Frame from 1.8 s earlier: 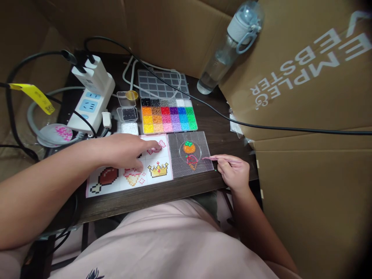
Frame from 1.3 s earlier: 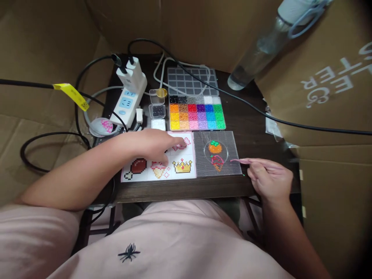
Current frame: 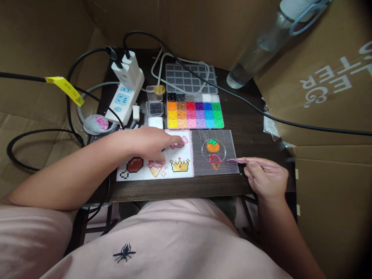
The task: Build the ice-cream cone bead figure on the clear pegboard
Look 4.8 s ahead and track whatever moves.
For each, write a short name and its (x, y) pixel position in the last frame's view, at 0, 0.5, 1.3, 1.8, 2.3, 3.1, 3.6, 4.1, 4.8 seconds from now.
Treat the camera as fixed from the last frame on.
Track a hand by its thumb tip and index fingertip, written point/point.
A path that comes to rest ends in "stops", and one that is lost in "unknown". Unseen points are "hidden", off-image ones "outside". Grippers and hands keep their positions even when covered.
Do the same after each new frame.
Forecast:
right hand: (246, 160)/(241, 159) (244, 160)/(237, 160) (241, 161)/(233, 162) (240, 162)/(234, 163) (240, 162)/(234, 164) (241, 161)/(234, 163) (240, 161)/(234, 163) (240, 161)/(232, 162) (247, 160)/(236, 161)

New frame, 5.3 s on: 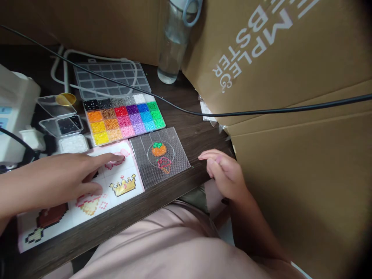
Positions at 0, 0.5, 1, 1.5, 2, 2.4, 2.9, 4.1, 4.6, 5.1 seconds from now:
pink tweezers: (208, 157) (196, 168) (195, 162) (172, 108) (175, 107) (184, 110) (171, 125) (167, 124) (168, 124) (178, 120)
right hand: (208, 158)/(199, 163) (195, 167)/(192, 174) (196, 161)/(195, 170) (166, 115)/(171, 123) (161, 105)/(168, 116) (180, 88)/(180, 104) (167, 93)/(167, 124) (159, 95)/(164, 122) (162, 94)/(164, 121) (185, 84)/(176, 108)

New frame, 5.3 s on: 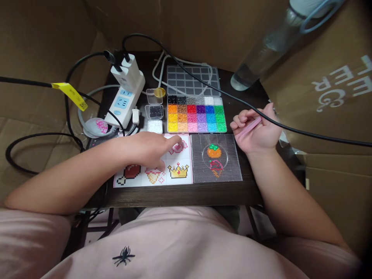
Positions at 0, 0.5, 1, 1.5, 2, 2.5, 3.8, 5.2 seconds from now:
pink tweezers: (250, 127) (257, 124) (261, 117) (255, 111) (255, 110) (253, 111) (250, 110) (243, 114)
right hand: (275, 93)/(254, 115) (284, 93)/(262, 107) (286, 92)/(264, 103) (264, 98)/(260, 108) (258, 100)/(258, 107) (254, 100)/(254, 110) (249, 105)/(251, 115) (241, 108)/(242, 111)

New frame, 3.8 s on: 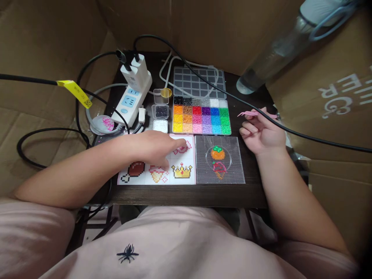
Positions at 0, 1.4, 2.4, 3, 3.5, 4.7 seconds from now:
pink tweezers: (257, 114) (250, 117) (252, 118) (251, 118) (251, 117) (225, 109)
right hand: (255, 108)/(257, 119) (248, 112)/(248, 114) (248, 111)/(250, 115) (248, 111)/(250, 114) (248, 113)/(249, 115) (216, 109)/(209, 112)

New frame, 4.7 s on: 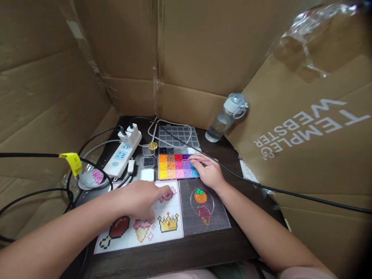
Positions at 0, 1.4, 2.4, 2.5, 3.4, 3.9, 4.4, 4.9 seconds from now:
pink tweezers: (198, 159) (196, 163) (229, 203) (233, 208) (232, 220) stops
left hand: (150, 219)/(165, 195) (150, 218)/(166, 195) (152, 219)/(167, 194) (152, 217)/(167, 193) (153, 215)/(167, 192) (153, 216)/(166, 194) (153, 212)/(161, 193) unknown
right hand: (191, 159)/(187, 161) (191, 162)/(186, 164) (224, 201)/(221, 201) (227, 205)/(223, 205) (228, 217)/(222, 218) stops

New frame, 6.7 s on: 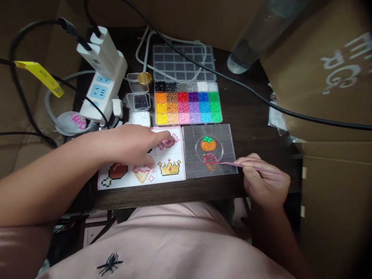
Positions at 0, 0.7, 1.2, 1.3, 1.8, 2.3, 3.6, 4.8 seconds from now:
pink tweezers: (246, 166) (247, 165) (248, 165) (245, 165) (245, 165) (248, 165) (254, 112) (207, 102)
right hand: (242, 164)/(237, 165) (240, 163)/(233, 163) (239, 163)/(232, 163) (239, 163)/(232, 163) (239, 162)/(233, 162) (240, 162)/(232, 164) (242, 106)/(233, 109) (199, 101)/(192, 105)

